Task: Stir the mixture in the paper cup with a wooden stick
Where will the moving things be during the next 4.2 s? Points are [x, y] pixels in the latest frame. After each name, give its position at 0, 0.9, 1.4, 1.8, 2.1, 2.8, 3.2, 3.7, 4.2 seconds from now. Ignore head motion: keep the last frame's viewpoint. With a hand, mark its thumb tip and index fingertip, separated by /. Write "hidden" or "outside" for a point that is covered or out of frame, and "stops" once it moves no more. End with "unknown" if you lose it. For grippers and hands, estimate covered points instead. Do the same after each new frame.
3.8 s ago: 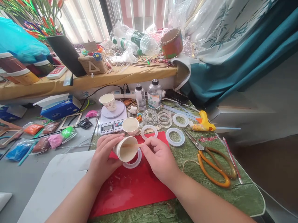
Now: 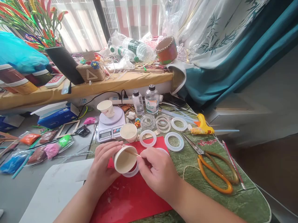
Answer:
wooden stir stick: [133, 154] [127, 160] [131, 155] [127, 162] [129, 157] [132, 150] [128, 160] [133, 156] [133, 151]
right hand: [139, 158]/[144, 168] [135, 165]/[143, 173] [138, 159]/[143, 171] [135, 164]/[140, 176] [138, 159]/[144, 169] [140, 155]/[143, 165] [137, 161]/[141, 170] [138, 156]/[143, 166] [138, 156]/[143, 165]

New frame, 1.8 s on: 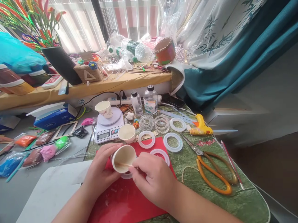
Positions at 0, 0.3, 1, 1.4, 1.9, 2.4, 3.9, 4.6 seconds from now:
wooden stir stick: [125, 165] [127, 159] [130, 152] [126, 162] [131, 158] [131, 154] stops
right hand: [133, 167]/[138, 179] [136, 161]/[143, 172] [138, 157]/[142, 167] [135, 164]/[140, 173] [136, 158]/[141, 168] stops

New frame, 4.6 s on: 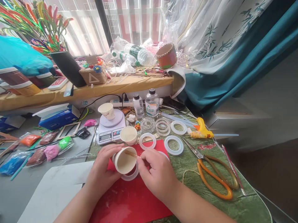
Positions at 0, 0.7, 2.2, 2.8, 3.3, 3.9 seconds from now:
right hand: [139, 160]/[144, 171] [139, 161]/[146, 170] [140, 151]/[145, 159] [140, 161]/[148, 170] [140, 157]/[146, 166] [138, 162]/[146, 169]

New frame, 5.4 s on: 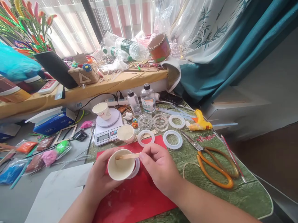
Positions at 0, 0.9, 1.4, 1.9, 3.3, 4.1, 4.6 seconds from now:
paper cup with mixture: [121, 165] [125, 165] [124, 163] [124, 161] stops
wooden stir stick: [128, 156] [131, 158] [132, 155] [129, 156] [127, 165] [131, 153] [129, 156]
left hand: [125, 169]/[118, 151] [129, 170]/[125, 155] [125, 163]/[119, 151] [123, 161]/[118, 150] stops
right hand: [138, 154]/[143, 163] [140, 160]/[145, 172] [139, 159]/[144, 169] [136, 163]/[141, 172] [134, 167]/[140, 176] [137, 159]/[142, 169] [137, 161]/[142, 171]

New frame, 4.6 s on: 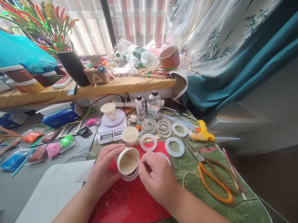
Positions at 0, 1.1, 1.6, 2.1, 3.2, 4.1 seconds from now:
right hand: [140, 164]/[145, 174] [139, 163]/[145, 172] [139, 165]/[142, 174] [137, 157]/[143, 165] [139, 162]/[144, 171] [135, 164]/[144, 172]

